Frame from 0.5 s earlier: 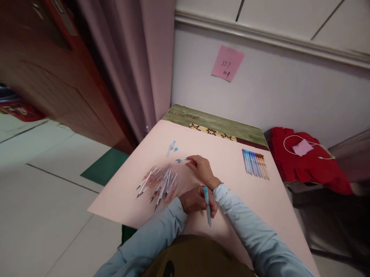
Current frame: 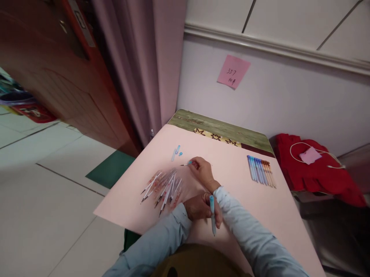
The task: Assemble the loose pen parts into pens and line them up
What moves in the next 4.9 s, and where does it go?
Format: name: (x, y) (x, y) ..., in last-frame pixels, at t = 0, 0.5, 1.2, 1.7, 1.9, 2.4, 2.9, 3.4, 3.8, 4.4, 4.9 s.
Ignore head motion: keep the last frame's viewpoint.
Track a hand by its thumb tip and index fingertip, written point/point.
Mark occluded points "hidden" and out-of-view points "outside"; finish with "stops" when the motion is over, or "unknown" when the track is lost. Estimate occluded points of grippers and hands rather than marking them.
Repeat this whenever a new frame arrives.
light blue pen: (213, 214) (217, 194) (220, 193) (218, 193) (216, 188) (222, 181) (246, 163) (248, 161) (247, 165) stops
small blue pen cap: (190, 163) (236, 174) (230, 179) (225, 178) (215, 172) (221, 167) (244, 155) stops
left hand: (210, 213)/(216, 214) (220, 190)/(222, 189) (222, 192)/(223, 192) (221, 190)/(222, 191) (218, 186)/(218, 184) (220, 185)/(219, 180) (221, 186)/(220, 183) (220, 187)/(220, 183) (221, 188)/(220, 185) (173, 151)/(171, 150) (174, 158)/(170, 156)
right hand: (190, 165)/(190, 164) (238, 174)/(236, 173) (232, 177)/(230, 178) (236, 179)/(233, 174) (226, 190)/(226, 194) (225, 194)/(224, 196) (250, 172)/(249, 172) (249, 170)/(249, 169) (239, 168)/(237, 172) (226, 177)/(223, 181) (226, 176)/(224, 180)

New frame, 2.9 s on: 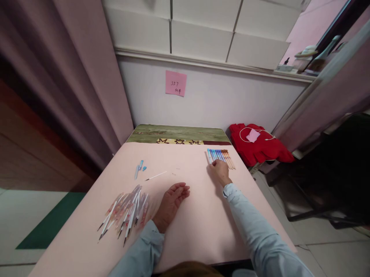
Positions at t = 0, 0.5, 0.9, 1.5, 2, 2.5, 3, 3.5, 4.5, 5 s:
light blue lower pen barrel: (136, 172) (136, 172) (136, 172) (136, 172) (136, 172) (185, 180) (190, 176) (194, 174) (185, 179) (187, 177)
white ink refill: (156, 175) (156, 175) (156, 175) (156, 175) (156, 175) (156, 175) (163, 173) (172, 170) (172, 170) (183, 171)
left hand: (183, 188)/(184, 185) (183, 188)/(184, 186) (184, 189)/(184, 187) (133, 170)/(130, 171) (136, 178)/(132, 177) (183, 186)/(181, 186) (160, 176)/(163, 178) (173, 167)/(170, 167) (172, 166)/(170, 167) (176, 172)/(173, 168)
right hand: (213, 166)/(212, 166) (212, 164)/(213, 163) (200, 165)/(201, 170) (191, 177)/(191, 182) (191, 177)/(191, 181) (187, 179)/(186, 180) (194, 172)/(194, 176) (197, 171)/(197, 171) (188, 182)/(188, 180) (188, 182)/(187, 179)

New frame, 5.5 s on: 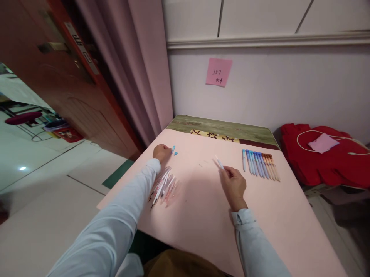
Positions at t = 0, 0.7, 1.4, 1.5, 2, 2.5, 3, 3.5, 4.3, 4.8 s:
light blue upper pen barrel: (173, 150) (200, 154) (211, 182) (210, 182) (203, 178) (196, 181) (190, 181) (196, 177) stops
small blue pen cap: (176, 153) (176, 153) (176, 153) (176, 153) (176, 153) (176, 153) (175, 156) (208, 176) (206, 178) (206, 178)
left hand: (172, 151)/(168, 151) (203, 158)/(202, 157) (216, 188)/(212, 187) (215, 187)/(211, 187) (207, 184)/(205, 183) (200, 185)/(200, 187) (193, 183)/(195, 183) (199, 179)/(199, 181) (196, 177)/(196, 175) (199, 178)/(200, 178)
right hand: (223, 170)/(224, 169) (221, 167)/(220, 166) (226, 172)/(224, 171) (226, 172)/(225, 170) (226, 172)/(223, 171) (204, 163)/(202, 159) (175, 156)/(173, 156) (212, 179)/(209, 178) (210, 176)/(210, 177) (206, 183)/(204, 183)

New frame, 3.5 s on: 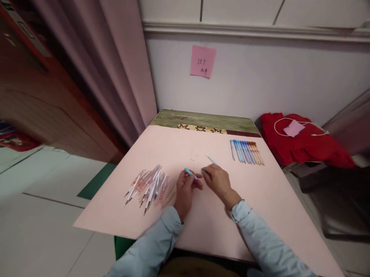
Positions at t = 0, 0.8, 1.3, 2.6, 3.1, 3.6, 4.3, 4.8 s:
light blue upper pen barrel: (191, 173) (191, 171) (193, 173) (199, 180) (195, 197) (193, 195) (191, 174) (192, 175)
left hand: (195, 175)/(194, 176) (191, 172)/(191, 171) (195, 174)/(195, 173) (201, 181)/(204, 181) (196, 202)/(201, 199) (195, 198)/(201, 200) (194, 173)/(194, 174) (194, 174)/(196, 174)
right hand: (206, 173)/(203, 172) (206, 169)/(205, 171) (203, 178)/(200, 178) (208, 172)/(207, 174) (186, 164)/(183, 165) (178, 159)/(177, 161) (201, 178)/(199, 178) (198, 177)/(197, 176)

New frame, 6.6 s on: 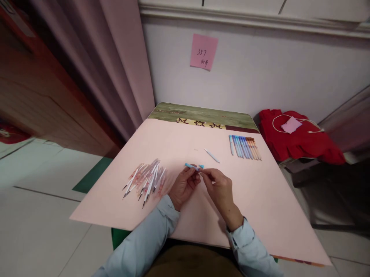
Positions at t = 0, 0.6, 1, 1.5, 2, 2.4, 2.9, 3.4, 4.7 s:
light blue lower pen barrel: (213, 157) (213, 157) (213, 157) (213, 157) (211, 156) (213, 161) (216, 166) (215, 168) hidden
white ink refill: (206, 150) (206, 150) (206, 150) (206, 150) (204, 151) (208, 154) (210, 162) (209, 162) hidden
left hand: (196, 169)/(196, 167) (197, 170)/(197, 169) (189, 164)/(189, 166) (189, 164)/(190, 165) (190, 165)/(190, 165) (188, 167)/(190, 164) (187, 165)/(188, 164) (187, 166)/(188, 164) (190, 168)/(191, 166)
right hand: (205, 174)/(201, 173) (199, 172)/(201, 176) (209, 163)/(209, 163) (205, 167)/(204, 165) (215, 158)/(215, 159) (218, 166)/(217, 165) (221, 171)/(219, 169) (211, 167)/(211, 166) (204, 153)/(203, 154)

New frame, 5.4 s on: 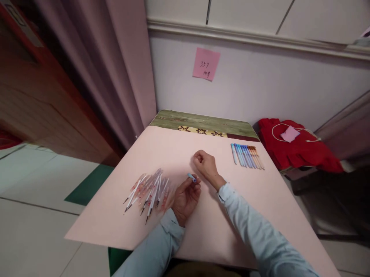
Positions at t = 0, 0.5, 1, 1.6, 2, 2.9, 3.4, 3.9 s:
light blue lower pen barrel: hidden (232, 181) (232, 181) (232, 181) (226, 178) (222, 195) (219, 194) (217, 193)
white ink refill: hidden (215, 171) (215, 171) (215, 171) (213, 170) (207, 185) hidden hidden
light blue upper pen barrel: (192, 178) (197, 178) (201, 181) (202, 183) (198, 180) stops
left hand: (193, 179)/(194, 177) (199, 179)/(200, 178) (201, 182)/(202, 181) (204, 184)/(205, 183) (198, 181)/(199, 180) (198, 180)/(198, 179) (202, 182)/(201, 181) (203, 182)/(203, 182)
right hand: (196, 159)/(194, 159) (213, 184)/(211, 183) (209, 185)/(207, 183) (210, 186)/(208, 182) (223, 177)/(222, 174) (221, 192)/(216, 189) (220, 193)/(216, 190) (218, 191)/(213, 188)

